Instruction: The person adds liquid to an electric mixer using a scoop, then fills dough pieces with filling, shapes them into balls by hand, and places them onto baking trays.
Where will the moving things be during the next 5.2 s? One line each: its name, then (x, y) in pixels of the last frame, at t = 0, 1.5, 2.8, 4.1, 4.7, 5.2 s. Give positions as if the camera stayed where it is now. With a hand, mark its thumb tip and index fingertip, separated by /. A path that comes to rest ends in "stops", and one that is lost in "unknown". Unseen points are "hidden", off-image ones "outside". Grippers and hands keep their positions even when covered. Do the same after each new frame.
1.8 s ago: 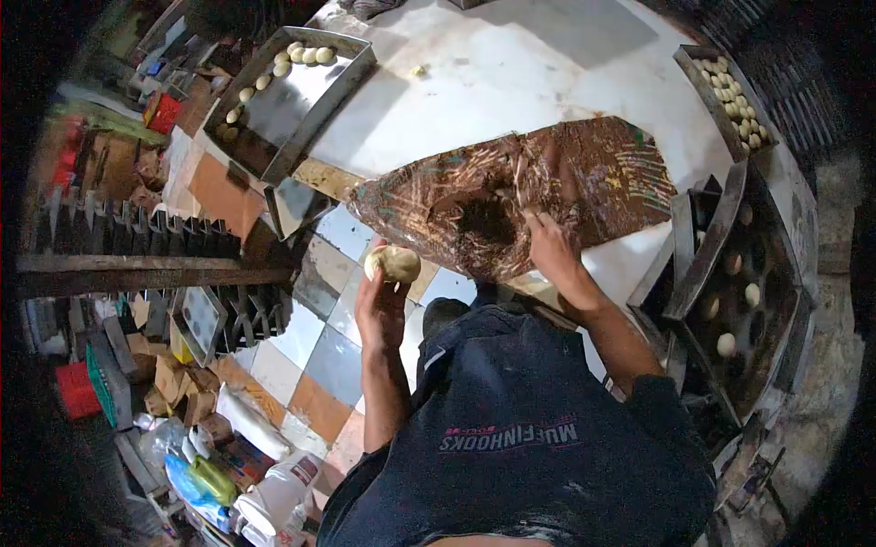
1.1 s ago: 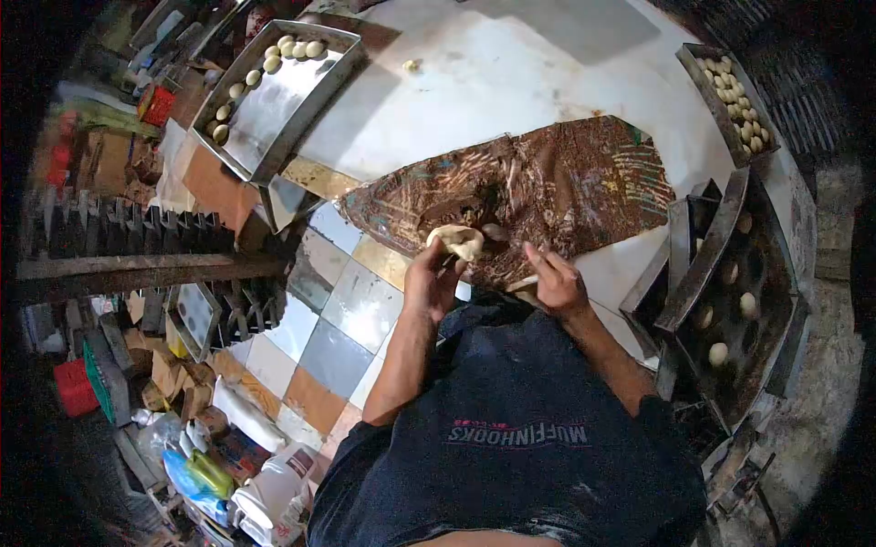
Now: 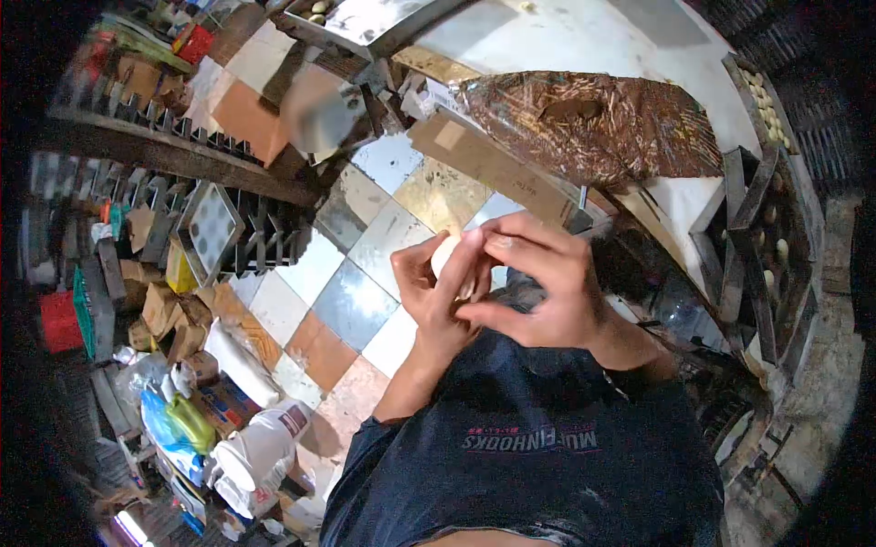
pale dough ball: (452, 260) (804, 241) (790, 223) stops
pale dough ball: outside outside (464, 2) (607, 161) (572, 207) (540, 123)
thin metal spoon: hidden (771, 199) hidden hidden (629, 188) (629, 112)
left hand: (484, 257)/(467, 230) (790, 264)/(794, 247) outside/(457, 9) (648, 164)/(631, 120) (552, 178)/(576, 190) (538, 97)/(542, 97)
right hand: (477, 284)/(483, 241) (814, 235)/(809, 233) (722, 42)/(724, 44) (624, 134)/(604, 131) (627, 184)/(636, 173) (646, 142)/(637, 118)

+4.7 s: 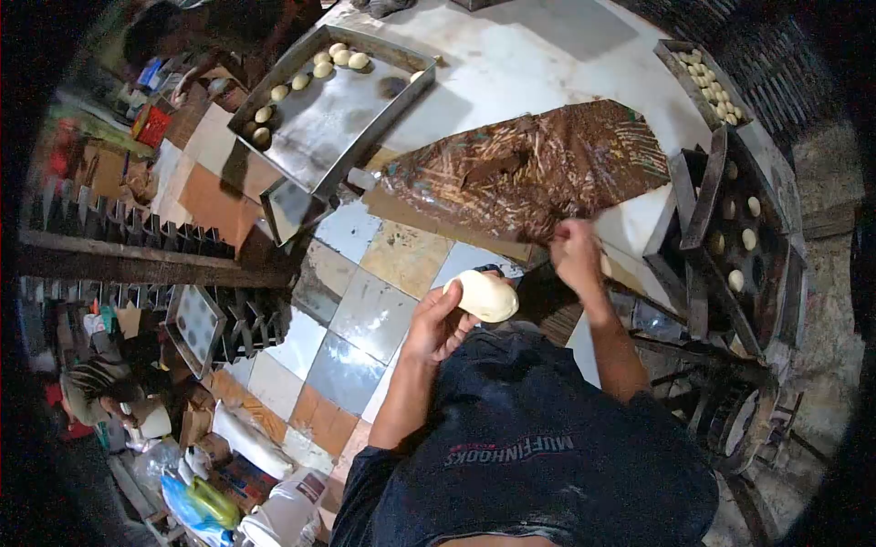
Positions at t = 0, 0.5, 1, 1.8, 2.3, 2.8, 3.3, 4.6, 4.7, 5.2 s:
pale dough ball: (482, 295) (472, 181) (509, 157) (483, 211) (346, 404) (495, 396) (760, 297) (762, 265) stops
pale dough ball: (359, 60) (359, 60) (359, 60) (359, 60) (359, 60) (359, 60) (359, 60) (359, 60) (359, 60) (372, 46)
thin metal spoon: (558, 238) (549, 155) (555, 178) (601, 236) hidden hidden hidden hidden hidden hidden
left hand: (452, 277)/(488, 272) (433, 189)/(446, 176) (479, 165)/(489, 164) (483, 232)/(460, 203) (374, 396)/(366, 361) (444, 408)/(492, 359) (763, 335)/(763, 266) (516, 138)/(512, 131) (405, 70)/(404, 65) (382, 41)/(371, 47)
right hand: (556, 235)/(564, 221) (573, 181)/(559, 157) (574, 185)/(569, 197) (483, 235)/(495, 206) (386, 378)/(389, 361) (504, 386)/(518, 362) (738, 316)/(750, 301) (795, 253)/(802, 243) (785, 255)/(790, 246) (727, 181)/(726, 183)

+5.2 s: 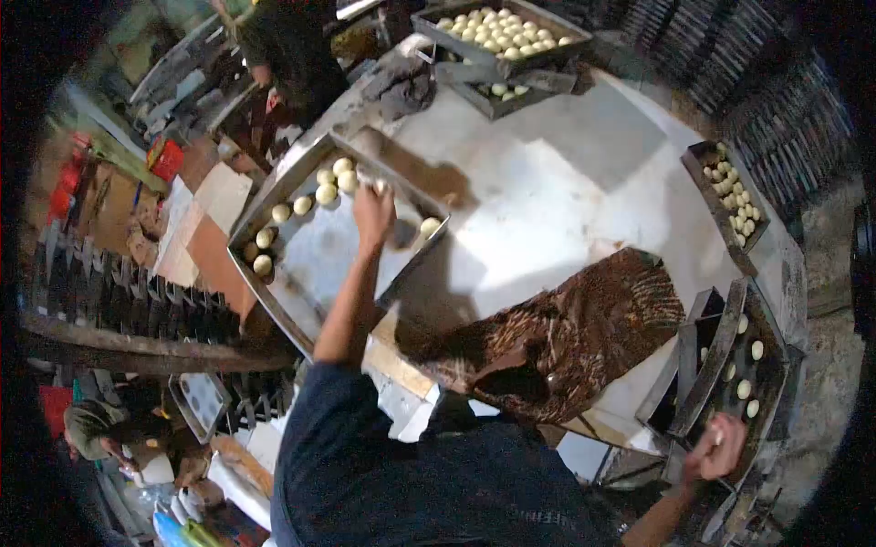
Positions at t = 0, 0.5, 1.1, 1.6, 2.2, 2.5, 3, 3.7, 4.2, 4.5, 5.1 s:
pale dough ball: (379, 187) (632, 405) (509, 491) (464, 519) (467, 452) (472, 442) (518, 413) (489, 474) outside outside (675, 543)
thin metal spoon: hidden hidden hidden (553, 434) (542, 369) (540, 382) (544, 401) (596, 415) stops
left hand: (391, 183)/(377, 187) (627, 431)/(621, 370) (528, 506)/(517, 474) (441, 516)/(468, 497) (452, 455)/(458, 426) (456, 445)/(464, 420) (497, 408)/(510, 401) (502, 477)/(465, 456) outside outside outside/(707, 500)
right hand: (718, 421)/(719, 414) (628, 416)/(640, 389) (519, 465)/(514, 449) (557, 435)/(562, 431) (565, 391)/(557, 373) (566, 390)/(557, 384) (566, 417)/(560, 410) (486, 492)/(505, 469) outside outside (679, 544)/(691, 541)

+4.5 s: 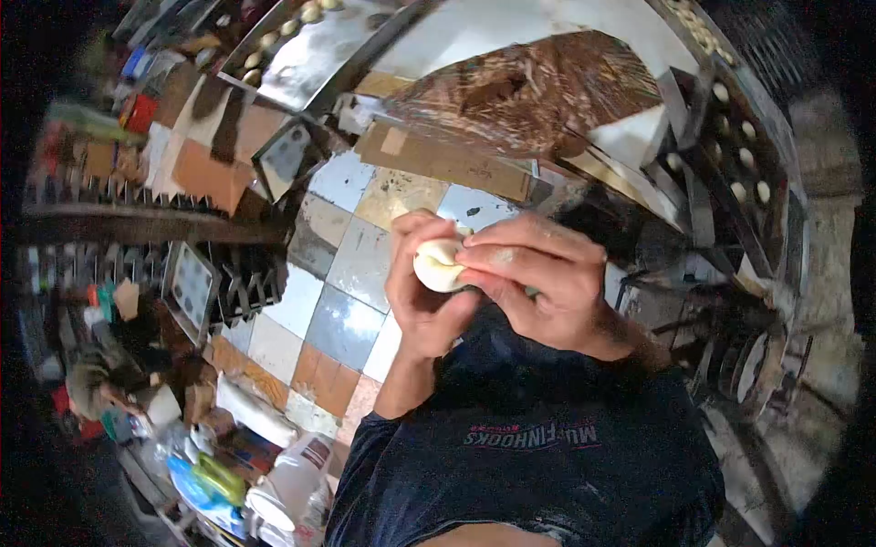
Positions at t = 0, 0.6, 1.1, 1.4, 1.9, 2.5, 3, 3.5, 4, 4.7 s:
pale dough ball: (441, 264) (751, 211) (746, 235) (776, 222) (756, 223) stops
pale dough ball: (312, 14) (312, 14) (312, 14) (312, 14) (312, 14) (309, 21) (590, 43) (670, 99) (488, 233) (465, 116)
thin metal spoon: (598, 151) (598, 151) (598, 151) (598, 151) (598, 151) (598, 151) (598, 151) (598, 151) (598, 151) (558, 83)
left hand: (465, 278)/(448, 221) (783, 248)/(754, 152) (741, 254)/(741, 249) (753, 252)/(750, 240) (548, 64)/(546, 62) (317, 5)/(309, 20) (591, 62)/(572, 6) (667, 113)/(648, 80) (479, 225)/(496, 217) (447, 103)/(444, 101)
right hand: (473, 279)/(480, 247) (758, 233)/(771, 217) (762, 248)/(770, 230) (783, 218)/(779, 216) (818, 221)/(820, 218) (783, 169)/(785, 170) (580, 51)/(574, 45) (680, 97)/(658, 83) (493, 183)/(479, 175) (581, 105)/(565, 91)

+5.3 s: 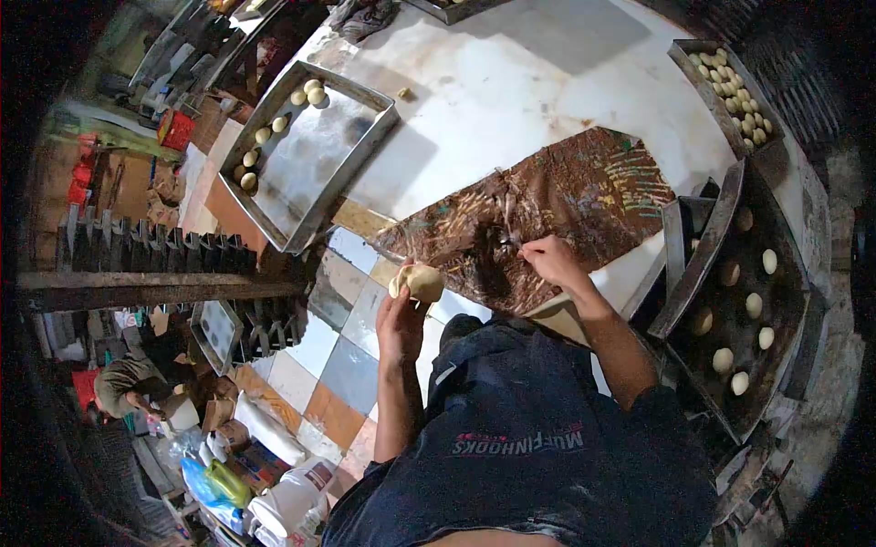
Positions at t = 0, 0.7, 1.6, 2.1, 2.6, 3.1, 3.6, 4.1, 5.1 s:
pale dough ball: (418, 283) (427, 272) (382, 389) (314, 508) (373, 533) (711, 473) (766, 420) (782, 290) (782, 293)
pale dough ball: (316, 96) (316, 96) (316, 96) (316, 96) (316, 96) (316, 96) (316, 96) (323, 96) (343, 97)
thin metal spoon: (509, 243) (518, 255) (580, 315) stops
left hand: (401, 284)/(410, 262) (415, 272)/(421, 250) (429, 367)/(382, 334) (343, 490)/(333, 477) (372, 513)/(399, 483) (720, 469)/(720, 444) (725, 421)/(738, 400) (630, 331)/(625, 308) (343, 100)/(335, 104)
right hand: (526, 248)/(523, 250) (533, 259)/(528, 270) (398, 373)/(411, 347) (346, 494)/(343, 475) (401, 513)/(403, 506) (693, 450)/(702, 437) (754, 419)/(755, 406) (771, 289)/(782, 276) (624, 268)/(626, 264)

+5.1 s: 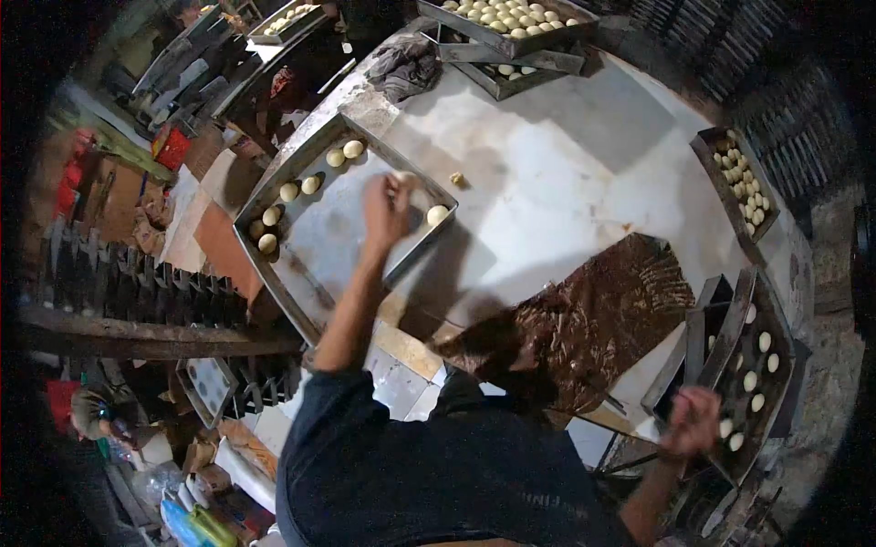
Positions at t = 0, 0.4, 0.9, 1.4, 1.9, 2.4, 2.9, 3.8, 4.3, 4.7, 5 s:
pale dough ball: (405, 182) (613, 375) (556, 462) (479, 510) (443, 449) (477, 408) (528, 386) (381, 528) (376, 494) (397, 417) (363, 373)
thin metal spoon: (612, 403) (612, 403) (612, 403) (612, 403) (565, 374) (554, 389) (568, 387) hidden hidden hidden hidden
left hand: (402, 183)/(393, 186) (622, 414)/(602, 342) (582, 482)/(576, 447) (455, 515)/(483, 497) (429, 467)/(444, 435) (473, 420)/(475, 391) (517, 391)/(526, 381) outside/(355, 514) (401, 489)/(371, 486) (390, 449)/(403, 423) (393, 405)/(338, 311)
right hand: (684, 395)/(684, 390) (616, 394)/(627, 365) (579, 448)/(566, 442) (540, 444)/(541, 437) (581, 397)/(576, 381) (573, 393)/(565, 390) (590, 399)/(585, 387) (394, 546)/(394, 546) (385, 521)/(380, 510) (419, 441)/(411, 419) (383, 385)/(382, 369)

